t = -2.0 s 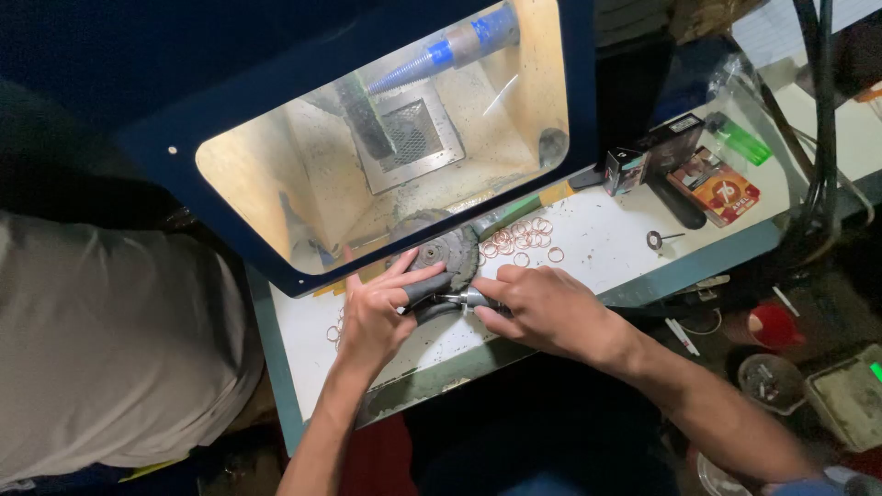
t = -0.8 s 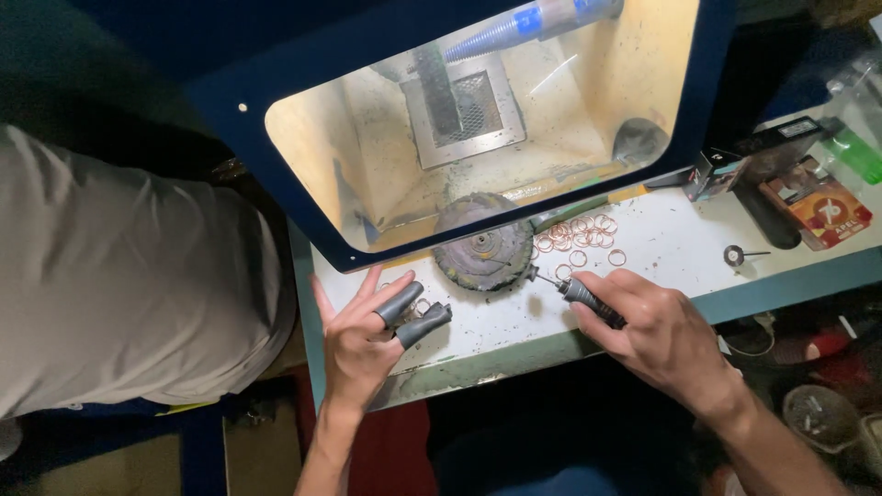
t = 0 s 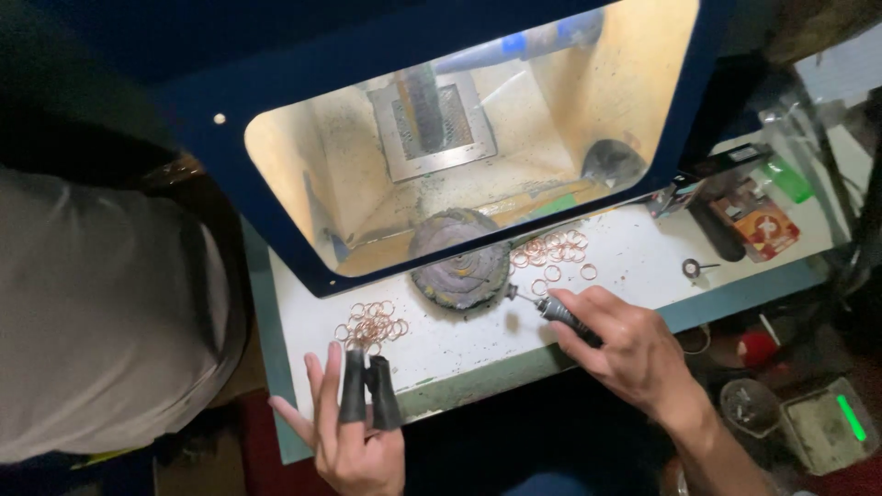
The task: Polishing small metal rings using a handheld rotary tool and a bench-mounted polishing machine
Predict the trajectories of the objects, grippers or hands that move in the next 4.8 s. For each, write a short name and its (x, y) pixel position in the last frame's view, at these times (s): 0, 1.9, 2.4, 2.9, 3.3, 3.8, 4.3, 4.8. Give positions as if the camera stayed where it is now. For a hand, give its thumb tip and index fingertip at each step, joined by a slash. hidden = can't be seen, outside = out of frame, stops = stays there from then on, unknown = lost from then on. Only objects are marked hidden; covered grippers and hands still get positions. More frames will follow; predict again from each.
handheld rotary tool: (565, 317) (608, 280) (596, 279) (602, 273) (625, 264) (614, 264) (618, 268) (614, 344)
right hand: (556, 332)/(553, 292) (587, 282)/(610, 250) (595, 291)/(606, 249) (607, 284)/(603, 249) (613, 263)/(620, 242) (601, 263)/(608, 242) (598, 270)/(607, 241) (581, 349)/(586, 329)

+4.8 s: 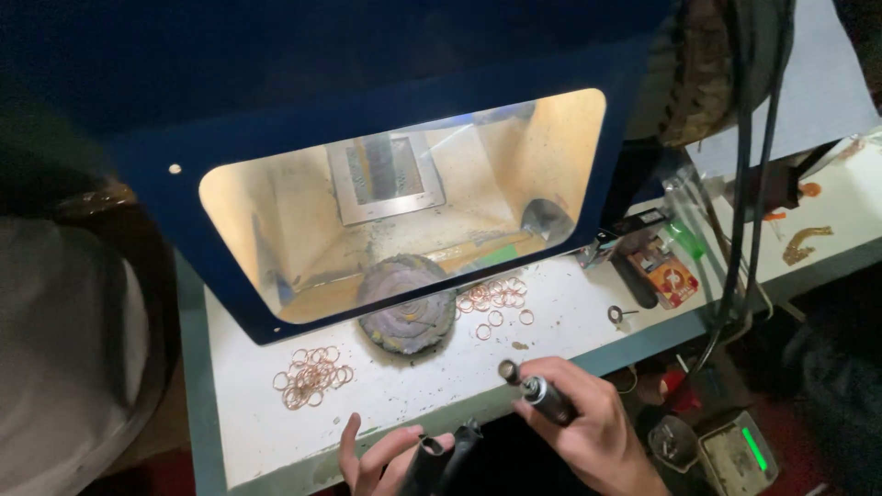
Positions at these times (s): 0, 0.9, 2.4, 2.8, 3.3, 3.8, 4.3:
handheld rotary tool: (546, 400) (528, 438) (537, 434) (550, 429) (539, 433) (527, 422) (535, 417)
left hand: (447, 457)/(453, 438) (450, 449)/(473, 446) (458, 467)/(454, 447) (478, 458)/(474, 384) (487, 443)/(494, 385) (489, 454)/(487, 374) (502, 460)/(484, 373)
right hand: (516, 405)/(521, 385) (501, 454)/(501, 432) (507, 461)/(506, 425) (516, 443)/(515, 418) (508, 452)/(502, 430) (493, 438)/(502, 425) (496, 421)/(513, 420)

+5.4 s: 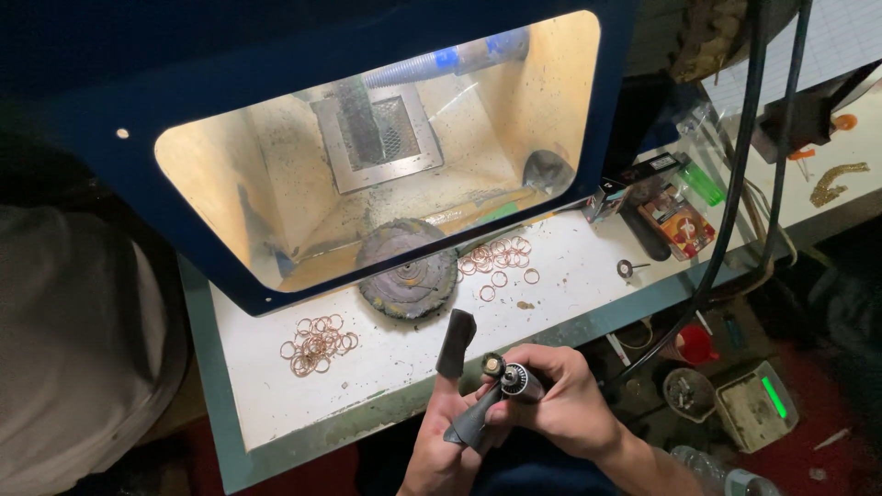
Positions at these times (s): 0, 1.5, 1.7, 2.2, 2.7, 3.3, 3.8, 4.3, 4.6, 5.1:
handheld rotary tool: (521, 383) (524, 392) (523, 405) (522, 427) (523, 401) (526, 407) (573, 290) (545, 277) (479, 316) (431, 294)
left hand: (502, 409)/(460, 321) (478, 421)/(464, 351) (476, 425)/(448, 355) (476, 418)/(446, 363) (457, 453)/(432, 389) (454, 456)/(479, 446) (432, 393)/(395, 355) (386, 376)/(381, 371) (388, 368)/(381, 363) (410, 338)/(401, 321)
right hand: (486, 415)/(494, 386) (488, 412)/(493, 388) (485, 420)/(488, 396) (493, 430)/(486, 408) (491, 421)/(497, 392) (493, 435)/(498, 403) (547, 292)/(551, 271) (536, 287)/(541, 248) (457, 324)/(451, 284) (421, 309)/(409, 257)

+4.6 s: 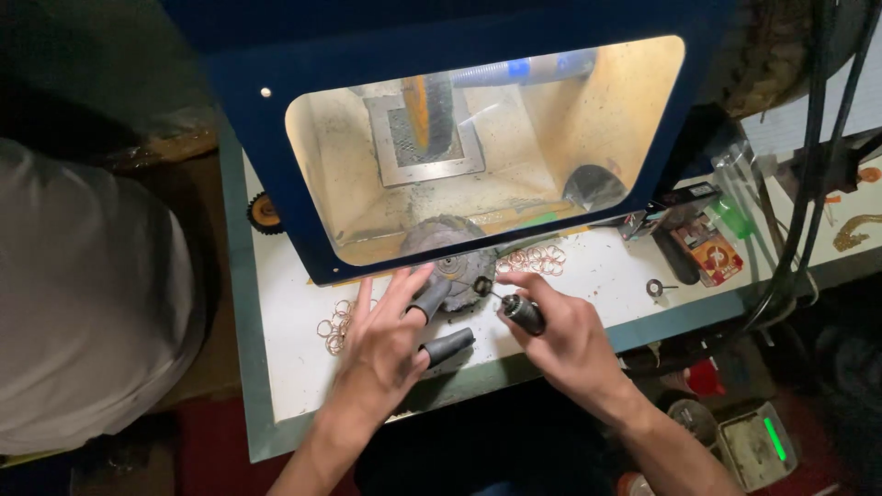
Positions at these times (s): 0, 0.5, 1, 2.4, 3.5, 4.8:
handheld rotary tool: (522, 313) (475, 288) (471, 302) (548, 275) (499, 319) (500, 317)
left hand: (424, 356)/(421, 348) (444, 331)/(438, 312) (439, 324)/(435, 326) (429, 328)/(417, 350) (451, 321)/(437, 326) (461, 318)/(471, 304)
right hand: (500, 319)/(498, 280) (463, 302)/(458, 251) (464, 310)/(468, 255) (540, 290)/(557, 251) (494, 336)/(500, 312) (495, 330)/(491, 305)

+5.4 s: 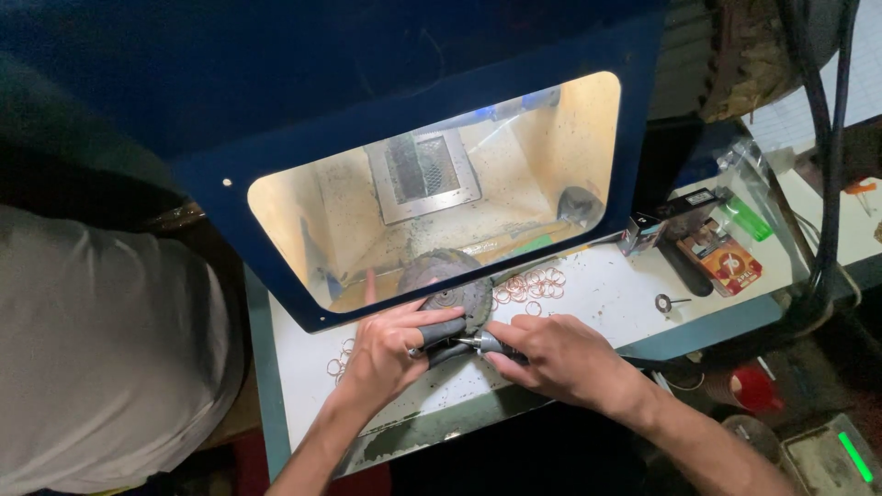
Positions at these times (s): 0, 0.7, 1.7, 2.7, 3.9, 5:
left hand: (454, 347)/(462, 337) (440, 345)/(459, 339) (427, 345)/(457, 341) (445, 346)/(460, 341) (448, 351)/(463, 333) (447, 353)/(462, 336)

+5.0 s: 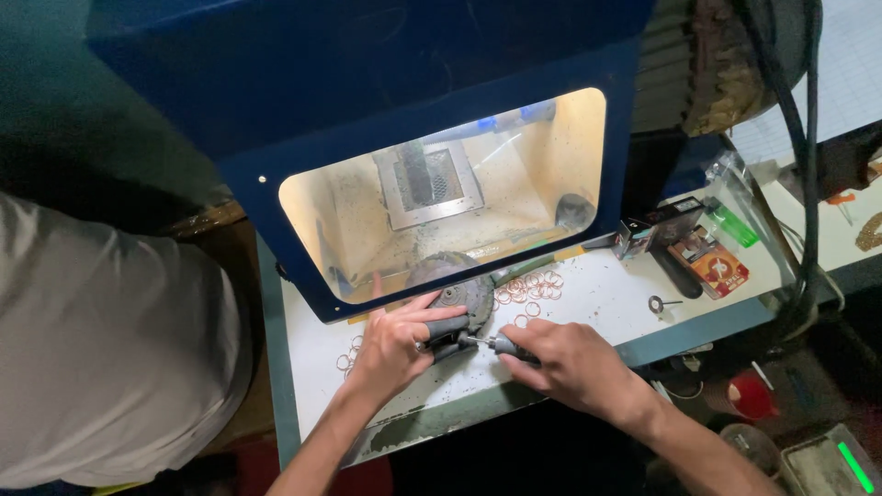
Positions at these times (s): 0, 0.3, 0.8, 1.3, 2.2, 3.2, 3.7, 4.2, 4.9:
handheld rotary tool: (511, 347) (564, 343) (580, 316) (539, 306) (465, 302) (457, 321) (461, 317) (462, 316) (538, 308)
small copper ring: (462, 338) (437, 344) (396, 356) hidden hidden hidden hidden hidden hidden
left hand: (450, 349)/(464, 331) (453, 351)/(458, 344) (405, 367)/(395, 357) (350, 401)/(344, 431) (441, 421)/(447, 397) (432, 401)/(436, 399) (425, 385)/(430, 382) (446, 349)/(445, 344) (434, 354)/(444, 352)
right hand: (505, 363)/(504, 333) (553, 358)/(553, 321) (566, 331)/(574, 298) (534, 324)/(539, 285) (453, 316)/(471, 312) (454, 339)/(455, 313) (454, 338)/(455, 316) (449, 340)/(451, 309) (525, 315)/(533, 289)

